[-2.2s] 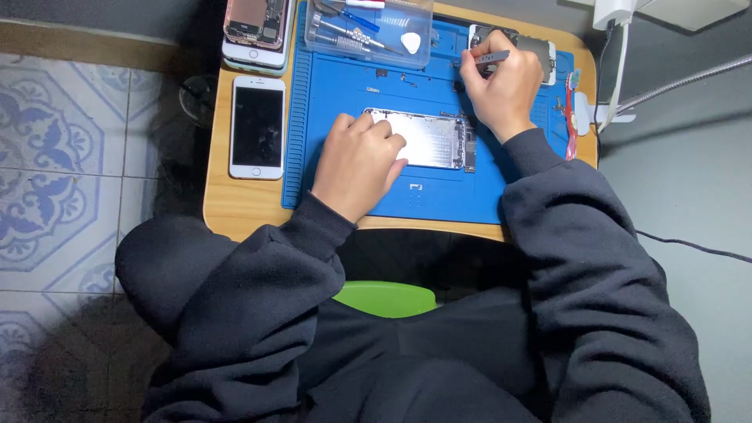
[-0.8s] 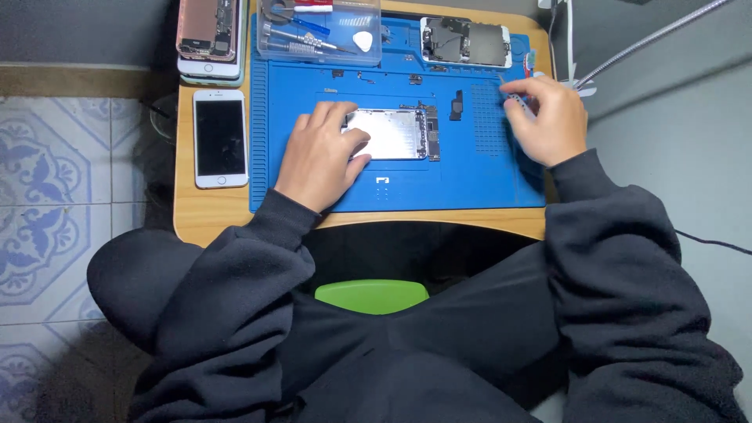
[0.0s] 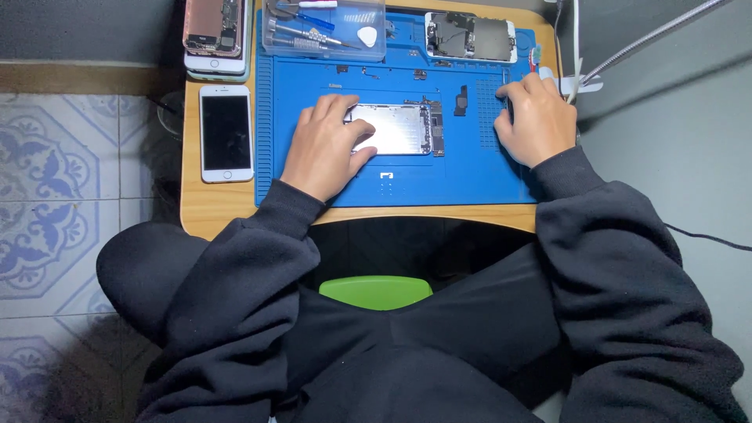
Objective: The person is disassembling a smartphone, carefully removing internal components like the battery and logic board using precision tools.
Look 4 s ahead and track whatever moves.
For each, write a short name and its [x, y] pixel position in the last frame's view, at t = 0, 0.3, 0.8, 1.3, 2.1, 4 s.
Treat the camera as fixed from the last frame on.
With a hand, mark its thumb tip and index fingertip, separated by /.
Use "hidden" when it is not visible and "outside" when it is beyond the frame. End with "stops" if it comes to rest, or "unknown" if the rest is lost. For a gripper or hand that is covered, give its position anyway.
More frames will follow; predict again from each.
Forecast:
open silver phone housing: [384, 129] [385, 129] [394, 133] [392, 85] [392, 123] [361, 127]
left hand: [372, 150]/[366, 134] [374, 151]/[366, 135] [360, 136]/[379, 114] [377, 113]/[367, 97] [385, 111]/[399, 93] [337, 141]/[332, 96]
right hand: [507, 107]/[503, 94] [494, 95]/[499, 89] [421, 111]/[418, 107] [450, 95]/[443, 89] [429, 118]/[433, 93] unknown

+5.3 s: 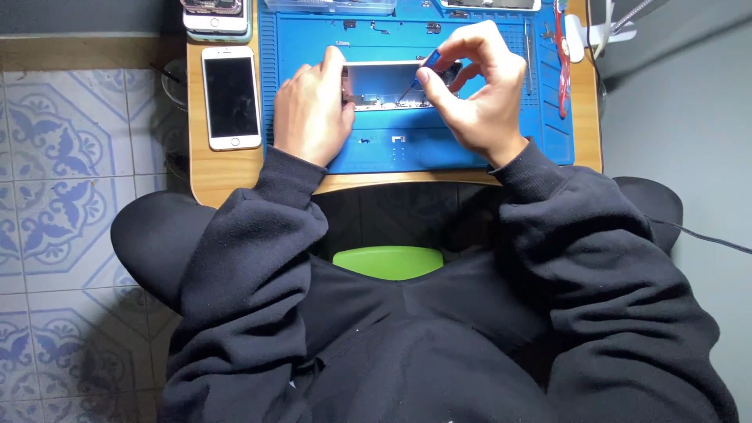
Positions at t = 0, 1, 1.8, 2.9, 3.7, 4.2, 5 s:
blue precision screwdriver: [424, 71] [421, 77] [429, 76] [405, 85] [368, 79] [367, 80] [354, 80]
left hand: [345, 104]/[336, 71] [346, 104]/[336, 72] [348, 103]/[336, 63] [346, 103]/[338, 70] [349, 102]/[339, 56] stops
right hand: [421, 70]/[440, 56] [417, 77]/[435, 66] [427, 73]/[440, 60] [401, 82]/[419, 71] [362, 80]/[380, 72] [361, 83]/[379, 73] [350, 78]/[369, 77]

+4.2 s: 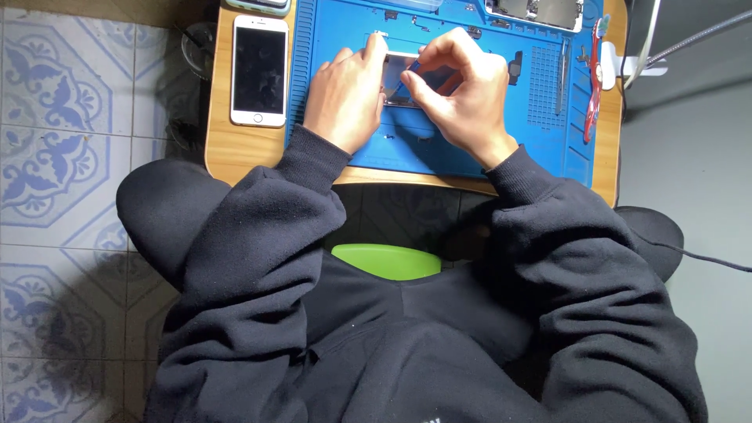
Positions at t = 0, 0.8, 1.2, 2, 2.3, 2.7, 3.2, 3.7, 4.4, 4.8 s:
blue precision screwdriver: [410, 71] [398, 68] [402, 67] [399, 66] [396, 67] stops
left hand: [380, 92]/[379, 41] [377, 85]/[379, 43] [379, 82]/[379, 49] [374, 89]/[379, 46] [376, 97]/[380, 50] [378, 93]/[379, 55] [377, 89]/[378, 59] [379, 88]/[378, 58] [374, 96]/[379, 50] [368, 89]/[382, 49]
right hand: [403, 73]/[424, 65] [394, 66]/[414, 67] [399, 66]/[413, 67] [398, 69]/[409, 64] [392, 70]/[405, 66] [393, 72]/[403, 67] [396, 71]/[396, 63] stops

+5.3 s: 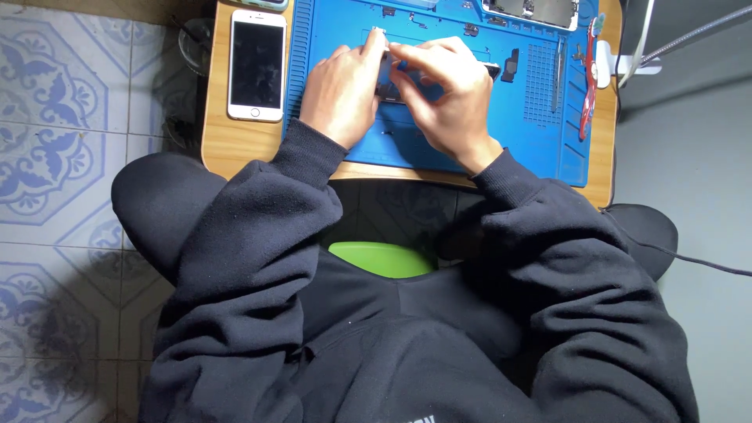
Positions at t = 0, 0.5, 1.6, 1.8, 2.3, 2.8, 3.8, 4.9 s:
right hand: [396, 70]/[395, 49] [408, 71]/[407, 44] [404, 70]/[404, 51] [404, 70]/[402, 52] [403, 70]/[403, 50] [401, 69]/[401, 47] [402, 69]/[401, 49] [392, 64]/[406, 66]

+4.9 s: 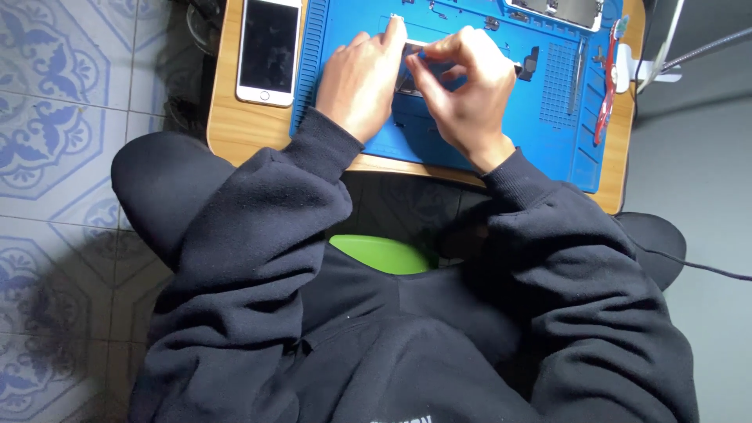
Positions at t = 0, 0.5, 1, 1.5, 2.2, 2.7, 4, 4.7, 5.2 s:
blue precision screwdriver: [415, 58] [412, 52] [408, 54] [407, 54] [412, 54] [423, 68] [577, 66] [565, 68] [561, 68]
left hand: [386, 67]/[396, 20] [385, 66]/[396, 21] [379, 68]/[395, 26] [380, 66]/[395, 25] [380, 66]/[396, 31] [382, 69]/[396, 22] [396, 38]/[414, 18] [394, 33]/[402, 30] [401, 41]/[403, 21]
right hand: [413, 53]/[428, 55] [413, 54]/[419, 47] [413, 53]/[411, 45] [406, 50]/[414, 51] [410, 53]/[416, 47] [422, 67]/[421, 49] [585, 61]/[608, 42] [571, 63]/[592, 45] [565, 64]/[585, 47]

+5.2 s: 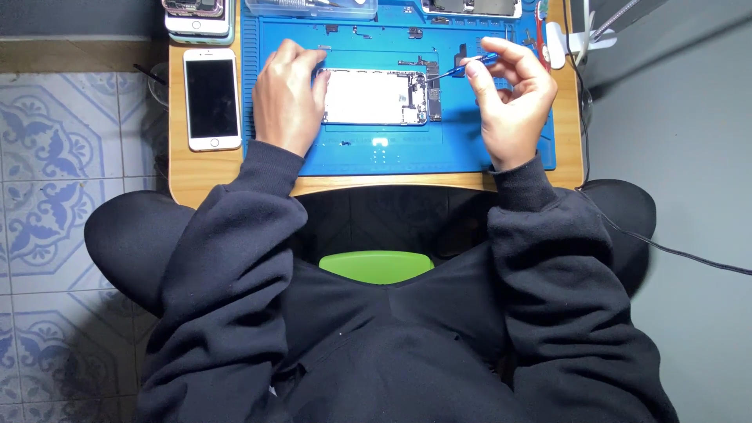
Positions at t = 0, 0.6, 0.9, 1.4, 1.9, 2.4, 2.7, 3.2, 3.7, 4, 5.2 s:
metal tweezers: [505, 57] [505, 57] [505, 57] [505, 57] [505, 57] [505, 57] [512, 47] [525, 29] [539, 8] [481, 62] [461, 82]
blue precision screwdriver: [466, 66] [438, 86] [436, 90] [409, 4] outside outside stops
left hand: [326, 71]/[322, 53] [399, 114]/[395, 108] [393, 111]/[393, 109] [377, 97]/[372, 98] [370, 92]/[361, 88] [368, 87]/[359, 90] [372, 90]/[362, 96] [372, 93]/[372, 91] [377, 97]/[378, 95] [383, 99]/[382, 101] [398, 118]/[400, 116]
right hand: [468, 62]/[482, 43] [443, 84]/[452, 65] [440, 86]/[449, 70] [423, 16]/[430, 19] outside outside [419, 10]/[422, 17] [510, 52]/[514, 48] [516, 44]/[506, 45] [490, 39]/[487, 23] [441, 87]/[433, 92]

